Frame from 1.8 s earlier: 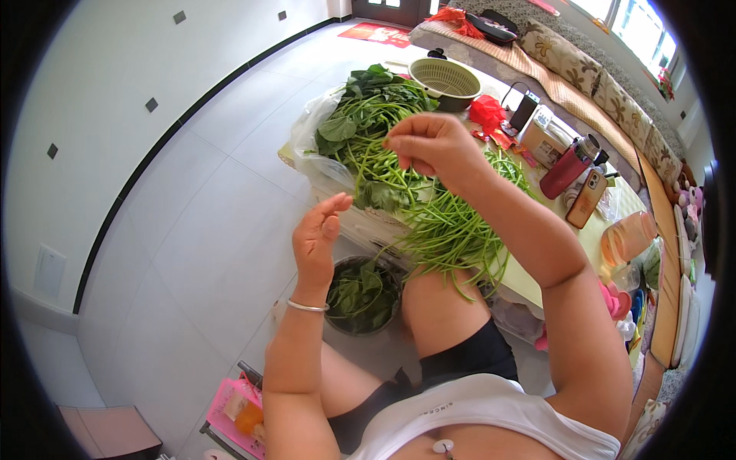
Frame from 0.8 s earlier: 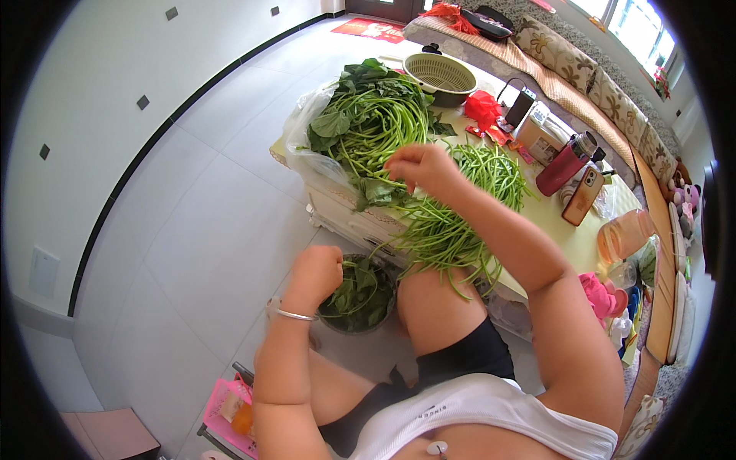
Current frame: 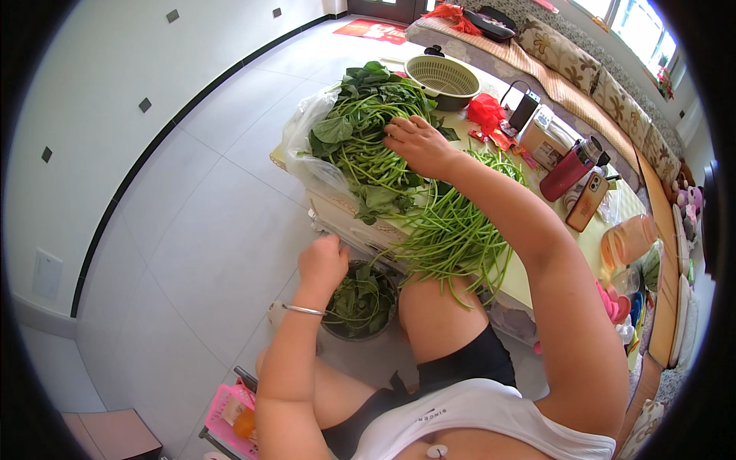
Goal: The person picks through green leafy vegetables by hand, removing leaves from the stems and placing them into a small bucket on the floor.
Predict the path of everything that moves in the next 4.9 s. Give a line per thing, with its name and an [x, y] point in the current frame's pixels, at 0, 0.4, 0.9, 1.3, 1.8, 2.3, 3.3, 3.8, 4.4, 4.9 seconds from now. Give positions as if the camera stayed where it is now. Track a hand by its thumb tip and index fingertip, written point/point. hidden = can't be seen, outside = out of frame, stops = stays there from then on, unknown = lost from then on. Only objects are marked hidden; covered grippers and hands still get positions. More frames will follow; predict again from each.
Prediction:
bunch of leafy green stems: hidden [379, 121] [373, 121] [388, 117] [418, 72] [415, 63] [307, 203] [312, 210] [291, 221] [279, 276]
left hand: [347, 251]/[338, 246] [362, 224]/[353, 189] [386, 225]/[357, 169] [375, 226]/[369, 198] [365, 222]/[360, 201] [360, 214]/[356, 183] [299, 192]/[304, 184] [257, 203]/[276, 207] [224, 222]/[239, 220] [196, 253]/[210, 254]
right hand: [406, 153]/[390, 143] [412, 144]/[397, 127] [409, 153]/[398, 145] [426, 137]/[412, 127] [413, 49]/[410, 49] [412, 1]/[412, 8] [361, 202]/[330, 151] [407, 148]/[403, 114] [384, 156]/[352, 135] [432, 148]/[433, 127]

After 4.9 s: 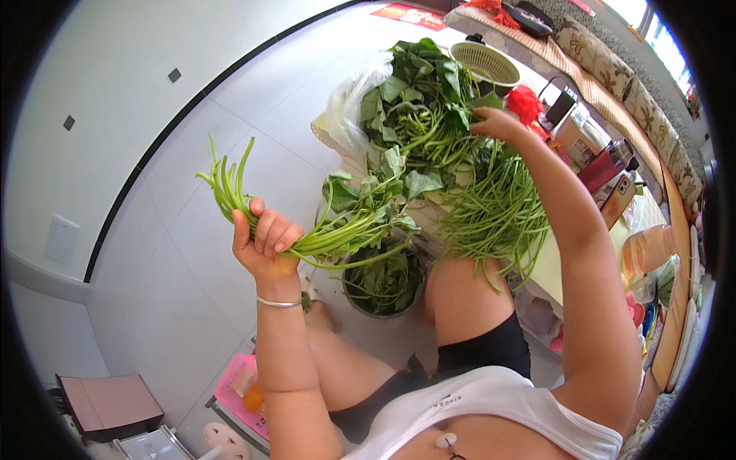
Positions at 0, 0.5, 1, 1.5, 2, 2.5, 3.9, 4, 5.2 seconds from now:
bunch of leafy green stems: [316, 242] [306, 275] [239, 241] [269, 244] [316, 253] [350, 249] [366, 249] [368, 248] [318, 283]
single green stem with leaf: hidden hidden [367, 257] [386, 251] [386, 247] [387, 219] hidden hidden hidden
left hand: [229, 213]/[246, 214] [208, 250]/[224, 251] [157, 256]/[167, 249] [207, 232]/[213, 224] [303, 230]/[314, 222] [349, 236]/[358, 229] [389, 268]/[381, 264] [392, 268]/[382, 263] [266, 259]/[272, 266]
right hand: [469, 131]/[470, 112] [419, 208]/[409, 207] [430, 226]/[429, 222] [407, 228]/[397, 226] [391, 226]/[371, 219] [396, 285]/[385, 287] [389, 233]/[371, 220] [392, 235]/[373, 222] [375, 258]/[363, 254]

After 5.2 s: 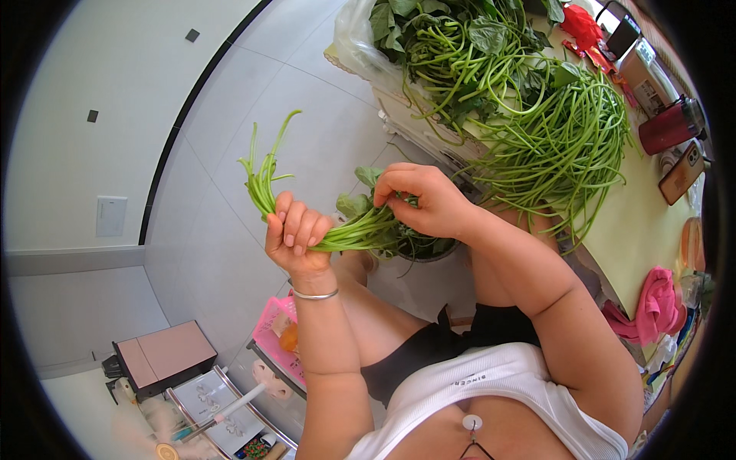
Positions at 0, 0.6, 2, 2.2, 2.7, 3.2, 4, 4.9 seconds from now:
bunch of leafy green stems: [328, 236] [326, 236] [318, 253] [317, 256] [330, 254] [324, 258] [325, 248] [305, 217]
left hand: [266, 215]/[277, 221] [253, 223]/[264, 228] [278, 267]/[277, 261] [292, 275]/[287, 266] [319, 280]/[311, 269] [295, 284]/[291, 273] [293, 260]/[290, 257] [236, 223]/[252, 234]
right hand: [397, 204]/[382, 200] [407, 177]/[391, 171] [429, 137]/[426, 142] [389, 213]/[373, 202] [386, 198]/[383, 195] [399, 229]/[388, 221] [395, 195]/[391, 190] [374, 225]/[375, 218]

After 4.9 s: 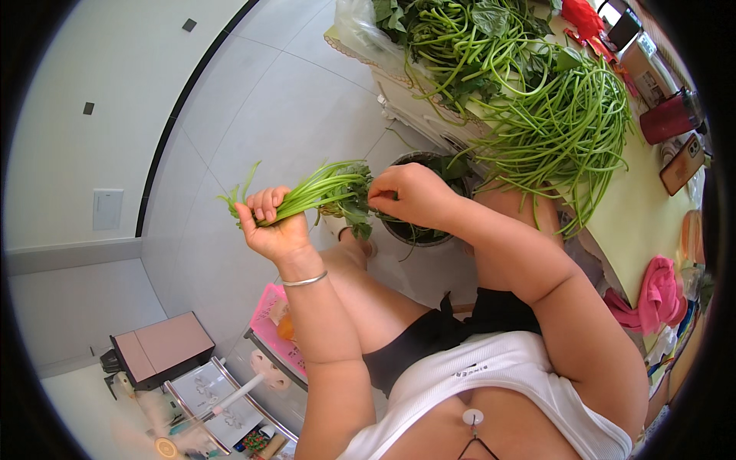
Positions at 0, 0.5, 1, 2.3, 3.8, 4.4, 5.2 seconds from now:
bunch of leafy green stems: [305, 197] [326, 186] [313, 180] [327, 175] [314, 185] [293, 222] [323, 246]
left hand: [233, 203]/[250, 215] [266, 181]/[285, 193] [251, 186]/[267, 192] [278, 170]/[297, 170] [264, 178]/[276, 186] [229, 225]/[247, 224] [294, 271]/[308, 259]
right hand: [376, 204]/[377, 198] [350, 205]/[360, 198] [367, 201]/[369, 205] [355, 190]/[351, 175] [356, 205]/[357, 210] [406, 190]/[411, 186] [395, 168]/[395, 163]

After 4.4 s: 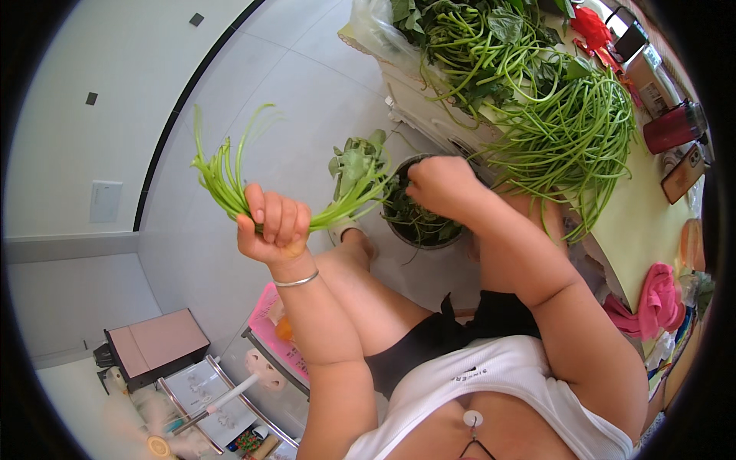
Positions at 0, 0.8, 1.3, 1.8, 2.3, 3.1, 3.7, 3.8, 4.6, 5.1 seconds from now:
bunch of leafy green stems: [305, 219] [336, 243] [322, 252] [330, 255] [330, 262] [305, 261] [294, 251] [296, 250] [291, 232] [303, 222]
left hand: [238, 218]/[256, 219] [307, 268]/[320, 256] [274, 289]/[295, 276] [290, 295]/[307, 282] [296, 308]/[316, 294] [257, 288]/[273, 281] [232, 273]/[249, 267] [235, 268]/[253, 262] [213, 229]/[226, 226] [228, 210]/[241, 208]
right hand: [415, 192]/[420, 188] [406, 169]/[406, 164] [391, 215]/[381, 209] [396, 184]/[396, 182] [386, 211]/[372, 211] [417, 135]/[410, 138] [394, 168]/[397, 163] [394, 166]/[399, 164] [387, 180]/[381, 175] [372, 193]/[371, 191]

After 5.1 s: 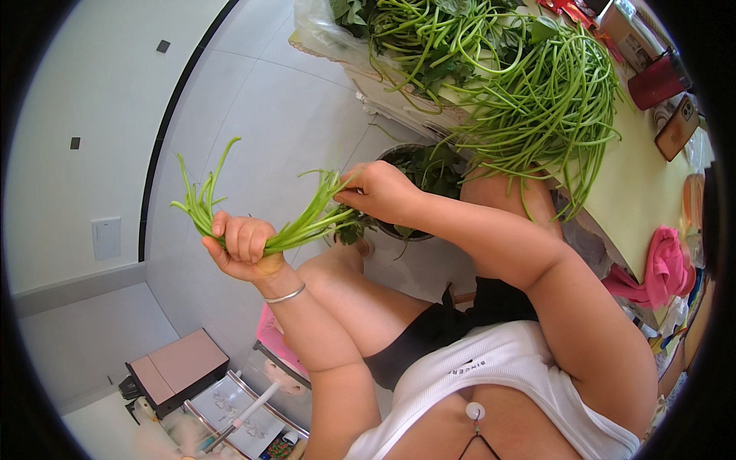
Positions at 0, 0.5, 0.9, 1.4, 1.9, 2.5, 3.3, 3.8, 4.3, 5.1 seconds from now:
bunch of leafy green stems: [276, 239] [267, 236] [266, 235] [262, 230] [274, 233] [273, 248] [262, 245] [262, 244] [269, 238] [266, 225]
left hand: [204, 241]/[215, 236] [201, 237]/[211, 233] [205, 233]/[215, 227] [208, 234]/[216, 231] [211, 229]/[222, 227] [227, 230]/[249, 224] [205, 235]/[215, 229] [202, 240]/[211, 234] [209, 236]/[219, 231] [208, 230]/[214, 229]
right hand: [342, 198]/[342, 195] [351, 185]/[348, 183] [355, 161]/[353, 154] [348, 195]/[341, 188] [351, 187]/[350, 183] [358, 205]/[358, 202] [368, 196]/[363, 195] [366, 198]/[369, 201] [370, 165]/[370, 175] [338, 187]/[334, 182]

